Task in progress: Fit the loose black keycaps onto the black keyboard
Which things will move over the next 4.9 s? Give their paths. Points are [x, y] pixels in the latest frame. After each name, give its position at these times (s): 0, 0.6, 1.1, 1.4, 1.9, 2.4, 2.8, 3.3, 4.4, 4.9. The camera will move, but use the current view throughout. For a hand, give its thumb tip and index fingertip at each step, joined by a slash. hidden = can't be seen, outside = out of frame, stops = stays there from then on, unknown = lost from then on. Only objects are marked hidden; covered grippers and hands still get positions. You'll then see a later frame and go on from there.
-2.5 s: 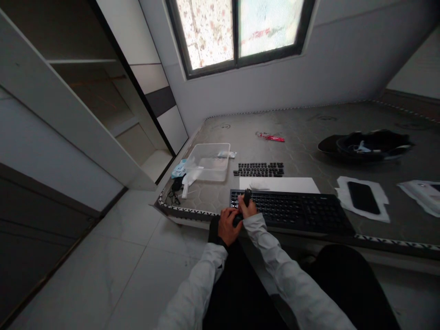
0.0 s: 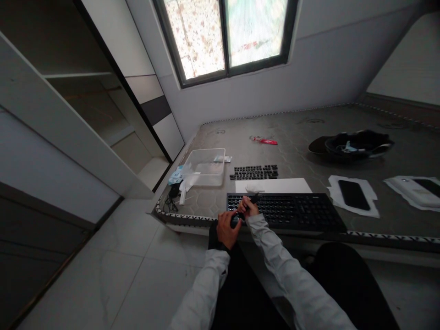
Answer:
black-handled screwdriver: [250, 203] [254, 201] [287, 215] [276, 217] [275, 225] [273, 225] [277, 224] [280, 220] hidden hidden
small black keycap: hidden hidden [239, 214] [240, 214] [249, 221] [257, 218] [255, 219] [259, 214] [244, 178] [243, 180]
left hand: [239, 220]/[237, 213] [240, 220]/[238, 211] [243, 217]/[241, 212] [242, 216]/[239, 211] [254, 223]/[245, 219] [251, 220]/[253, 214] [252, 218]/[247, 208] [259, 217]/[255, 213] [242, 179]/[243, 178] [242, 181]/[242, 180]
right hand: [244, 197]/[246, 206] [253, 193]/[253, 205] [277, 209]/[279, 221] [262, 214]/[266, 223] [255, 222]/[252, 224] [255, 224]/[254, 214] [258, 222]/[255, 216] [262, 216]/[260, 212] [270, 207]/[266, 207] unknown

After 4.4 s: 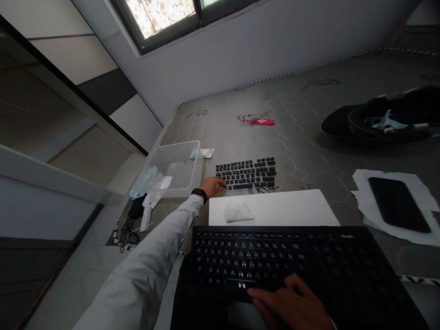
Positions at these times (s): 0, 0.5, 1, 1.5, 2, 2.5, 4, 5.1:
black-handled screwdriver: hidden hidden hidden outside outside [215, 282] hidden [209, 276]
small black keycap: [225, 187] [226, 187] [225, 187] [217, 189] stops
left hand: [223, 189]/[225, 186] [224, 190]/[225, 187] [222, 187]/[223, 183] [196, 201]/[201, 200] [199, 306]/[194, 283] [199, 306]/[197, 287] [195, 287]/[198, 276] [199, 281]/[202, 275]

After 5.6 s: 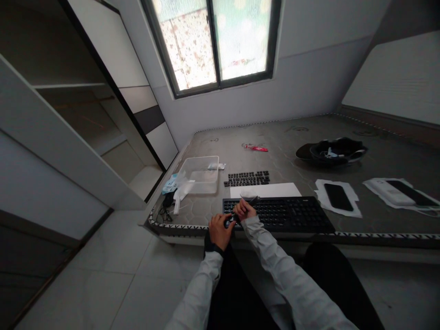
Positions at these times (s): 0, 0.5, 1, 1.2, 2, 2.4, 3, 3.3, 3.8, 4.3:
black-handled screwdriver: [247, 204] [275, 213] [268, 228] [271, 226] [266, 219] [270, 219] [264, 220] [264, 221] [263, 223] [260, 223]
small black keycap: [232, 219] [232, 215] [243, 218] [244, 219] [252, 216] [236, 189] [233, 187] [232, 188] [232, 188] [226, 186]
left hand: [234, 222]/[232, 216] [236, 217]/[235, 214] [242, 220]/[243, 216] [242, 216]/[245, 217] [255, 217]/[256, 211] [238, 190]/[239, 186] [233, 187]/[234, 186] [232, 188]/[233, 187] [233, 188]/[233, 187] [220, 185]/[220, 185]
right hand: [242, 199]/[246, 211] [265, 207]/[267, 219] [253, 223]/[249, 218] [256, 222]/[253, 218] [258, 219]/[256, 220] [265, 217]/[259, 216] [259, 213]/[256, 217] [258, 215]/[256, 218] [258, 216]/[255, 220] [253, 215]/[251, 218]

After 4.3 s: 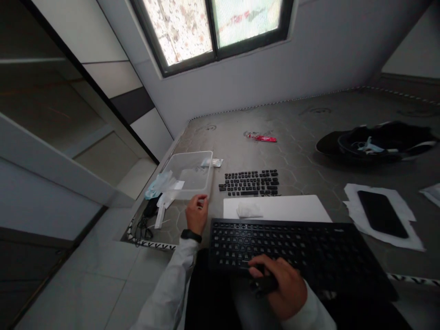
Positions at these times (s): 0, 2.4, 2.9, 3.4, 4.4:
black-handled screwdriver: [265, 285] hidden [211, 272] [216, 259] [225, 245]
left hand: [207, 200]/[209, 198] [207, 271]/[212, 267] [203, 267]/[209, 265] [203, 273]/[208, 264] [207, 269]/[212, 258]

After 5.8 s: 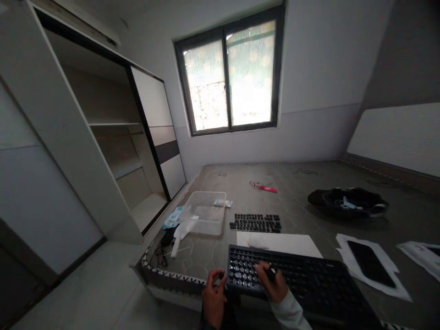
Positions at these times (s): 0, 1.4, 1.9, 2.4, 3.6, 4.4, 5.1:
black-handled screwdriver: [270, 274] [251, 295] stops
right hand: [257, 268]/[262, 282] [245, 303]/[245, 292] [247, 303]/[246, 293] [245, 302]/[246, 295] [248, 302]/[247, 296] [248, 303]/[247, 296] [251, 303]/[247, 296]

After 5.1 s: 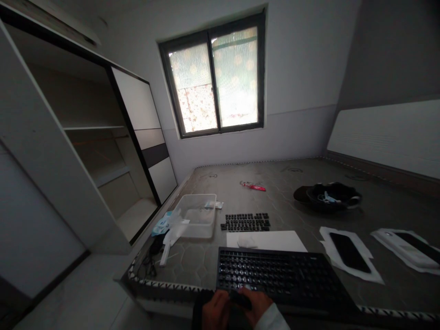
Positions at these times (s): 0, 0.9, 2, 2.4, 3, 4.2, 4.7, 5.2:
small black keycap: hidden hidden hidden hidden [234, 298] [226, 230] stops
left hand: [228, 305]/[231, 302] [228, 307]/[234, 299] [224, 303]/[232, 297] [235, 306]/[235, 304] [234, 304]/[240, 297] [227, 233]/[227, 230] unknown
right hand: [240, 305]/[237, 299] [242, 306]/[236, 300] [245, 309]/[235, 297] [249, 309]/[240, 296] [255, 319]/[242, 304] unknown

